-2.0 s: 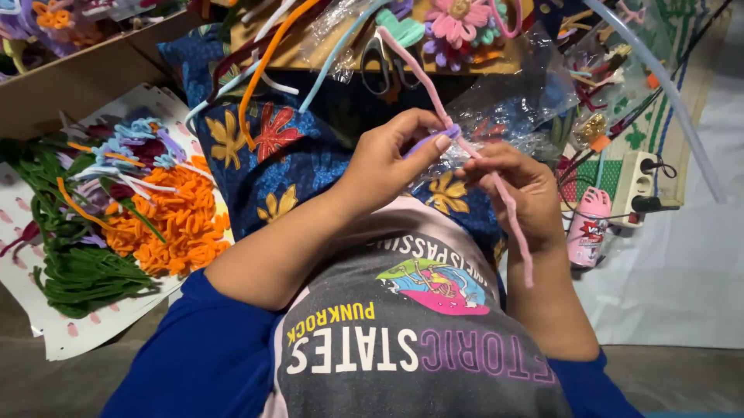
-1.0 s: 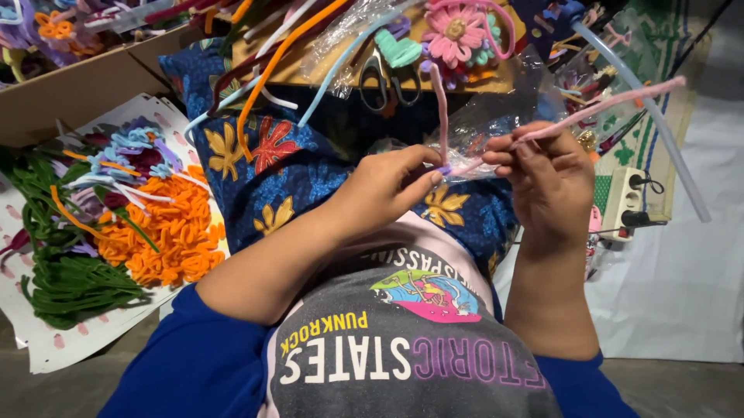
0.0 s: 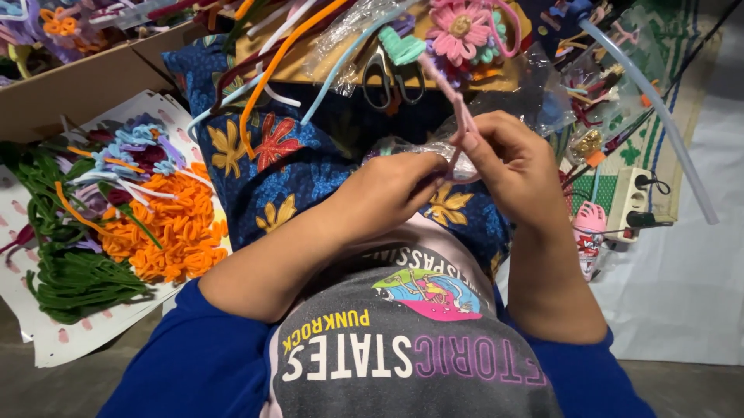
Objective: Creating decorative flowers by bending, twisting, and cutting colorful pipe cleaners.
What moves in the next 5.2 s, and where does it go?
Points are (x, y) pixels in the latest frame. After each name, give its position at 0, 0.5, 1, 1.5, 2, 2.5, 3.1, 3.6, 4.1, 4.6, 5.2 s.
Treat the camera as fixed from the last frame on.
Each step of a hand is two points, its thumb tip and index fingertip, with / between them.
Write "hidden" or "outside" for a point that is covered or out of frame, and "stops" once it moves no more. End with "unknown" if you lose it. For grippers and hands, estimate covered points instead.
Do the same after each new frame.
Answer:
pink and purple pipe cleaner piece: (458, 157) (462, 136) (469, 142) (487, 154) (478, 148) (469, 163) (453, 172) (455, 167) (463, 160) (459, 157) (444, 164)
left hand: (438, 183)/(443, 169) (438, 168)/(442, 149) (445, 161)/(453, 162) (484, 139)/(492, 110) (478, 114)/(485, 103) (478, 114)/(489, 100) (435, 75)/(445, 66) (427, 73)/(435, 56) (426, 55)/(434, 41) (407, 48)/(413, 35) (407, 38)/(422, 23)
right hand: (460, 137)/(453, 138) (524, 109)/(507, 112) (567, 107)/(530, 88) (530, 124)/(506, 72) (507, 135)/(495, 100) (489, 137)/(483, 112) (519, 135)/(489, 167) (504, 161)/(490, 167) (507, 148)/(477, 156) (484, 162)/(459, 157) (459, 172)/(437, 188)

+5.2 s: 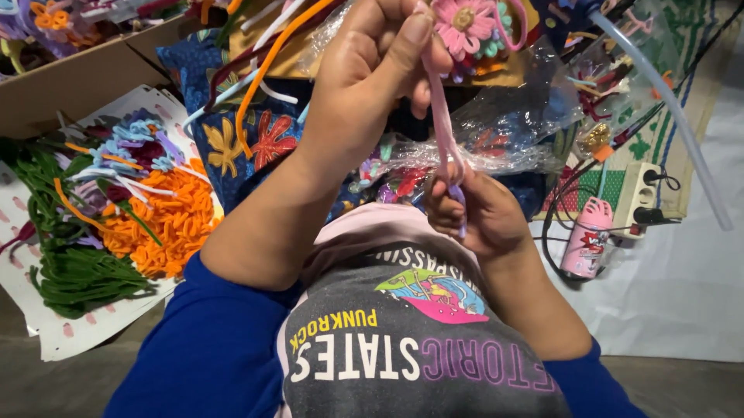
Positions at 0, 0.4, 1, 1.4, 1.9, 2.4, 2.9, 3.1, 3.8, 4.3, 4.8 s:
pink and purple pipe cleaner piece: (450, 163) (437, 155) (499, 125) (498, 133) (507, 131) (506, 129) (511, 138) (505, 137) (509, 140) (507, 144) (506, 132)
left hand: (415, 32)/(430, 15) (417, 29)/(428, 7) (473, 165)/(472, 135) (474, 156)/(474, 148) (467, 169)/(469, 141) (464, 162)/(467, 148) (460, 172)/(468, 167) (463, 168)/(468, 152) (455, 172)/(459, 163) (459, 171)/(464, 150) (455, 157)/(461, 134)
right hand: (465, 169)/(441, 186) (448, 175)/(437, 188) (507, 130)/(480, 124) (512, 137)/(485, 132) (521, 123)/(517, 120) (491, 136)/(506, 116) (504, 144)/(514, 125) (496, 142)/(511, 123) (490, 149)/(505, 124) (495, 154)/(503, 121) (486, 149)/(508, 93)

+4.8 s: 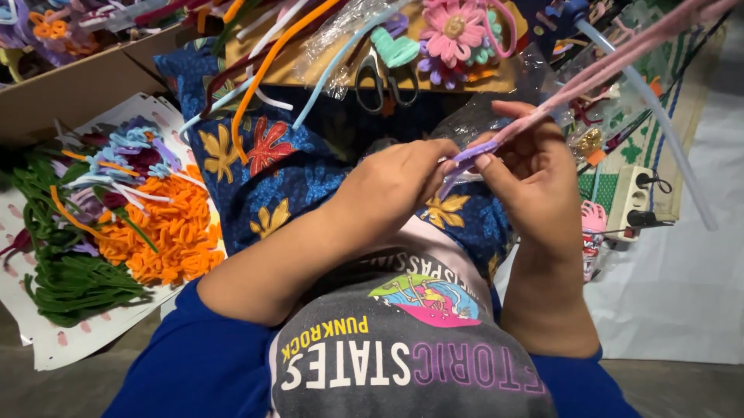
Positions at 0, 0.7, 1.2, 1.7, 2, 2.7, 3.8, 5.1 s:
pink and purple pipe cleaner piece: (498, 140) (484, 141) (488, 139) (485, 142) (487, 139) (481, 143) (477, 155) (489, 170)
left hand: (448, 166)/(454, 143) (450, 176)/(449, 151) (463, 162)/(465, 148) (464, 154)/(467, 144) (465, 159)/(467, 149) (466, 158)/(467, 156) (462, 175)/(464, 166) (474, 184)/(469, 176)
right hand: (479, 157)/(499, 103) (477, 151)/(488, 124) (487, 141)/(496, 138) (490, 142)/(500, 137) (491, 139)/(499, 135) (504, 141)/(500, 139) (474, 154)/(477, 147) (492, 178)/(490, 178)

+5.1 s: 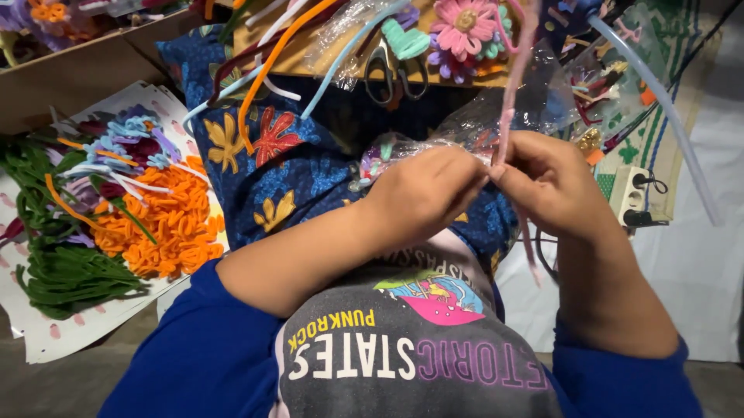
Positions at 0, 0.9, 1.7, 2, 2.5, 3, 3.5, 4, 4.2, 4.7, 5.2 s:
pink and purple pipe cleaner piece: (496, 166) (499, 155) (503, 151) (505, 153) (490, 155) (485, 167) (485, 166) (468, 144) (469, 142) (469, 134) (473, 135)
left hand: (481, 180)/(478, 172) (467, 179)/(480, 148) (465, 194)/(488, 133) (458, 187)/(488, 136) (480, 184)/(482, 151) (470, 175)/(473, 168) (474, 172)/(477, 161) (465, 152)/(460, 144) (474, 149)/(470, 145) (472, 136)/(467, 130) (477, 138)/(474, 134)
right hand: (498, 175)/(496, 175) (492, 183)/(491, 161) (485, 187)/(486, 162) (485, 190)/(487, 162) (483, 187)/(478, 163) (492, 199)/(472, 174) (489, 179)/(475, 176) (465, 179)/(458, 175) (461, 176)/(457, 178) (462, 184)/(458, 167) (467, 188)/(459, 173)

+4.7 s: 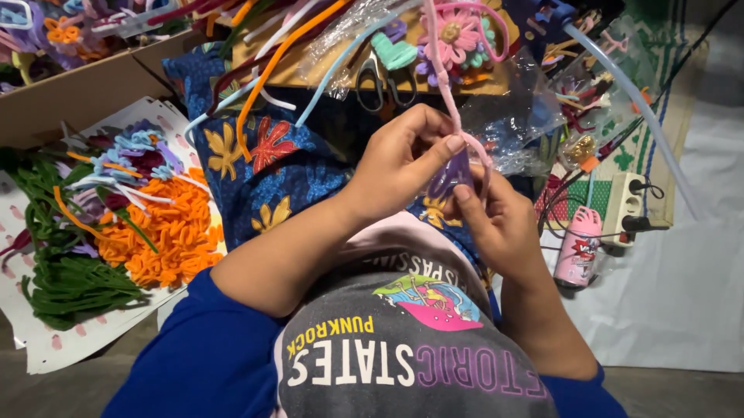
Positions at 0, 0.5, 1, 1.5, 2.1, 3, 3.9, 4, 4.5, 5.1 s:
pink and purple pipe cleaner piece: (460, 142) (465, 142) (466, 151) (469, 155) (467, 147) (470, 151) (472, 163) (468, 159) (464, 154) (464, 148)
left hand: (463, 143)/(458, 138) (468, 145)/(465, 142) (462, 157)/(456, 149) (463, 156)/(463, 152) (467, 150)/(461, 142) (446, 138)/(448, 116) (466, 156)/(472, 151) (462, 147)/(469, 145) (470, 139)/(473, 135) (466, 124)/(470, 123)
right hand: (455, 190)/(451, 174) (460, 193)/(452, 179) (493, 168)/(483, 157) (483, 176)/(484, 167) (468, 172)/(467, 161) (465, 170)/(451, 175) (472, 182)/(460, 169) (469, 181)/(458, 168) (463, 171)/(452, 164) (462, 163)/(444, 179)

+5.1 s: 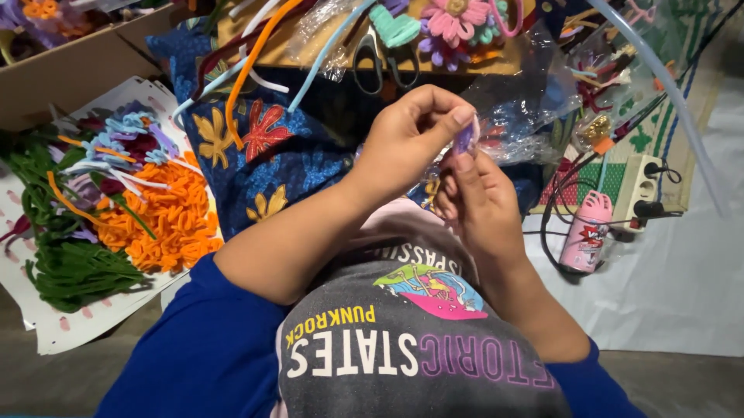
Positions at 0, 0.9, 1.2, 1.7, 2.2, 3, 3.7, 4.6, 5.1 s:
pink and purple pipe cleaner piece: (466, 137) (449, 150) (451, 151) (444, 150) (442, 151) (446, 145) (456, 142) (457, 159) (451, 171)
left hand: (469, 112)/(473, 110) (458, 125)/(464, 132) (455, 122)/(465, 129) (458, 139)/(462, 139) (449, 125)/(456, 134) (450, 143)/(455, 126) (432, 124)/(441, 113) (440, 168)/(452, 144) (432, 178)/(433, 166)
right hand: (465, 153)/(445, 169) (457, 167)/(437, 187) (452, 172)/(433, 180) (447, 172)/(432, 189) (455, 174)/(430, 188) (451, 180)/(454, 176) (487, 161)/(505, 134) (485, 169)/(537, 126) (484, 192)/(507, 172)

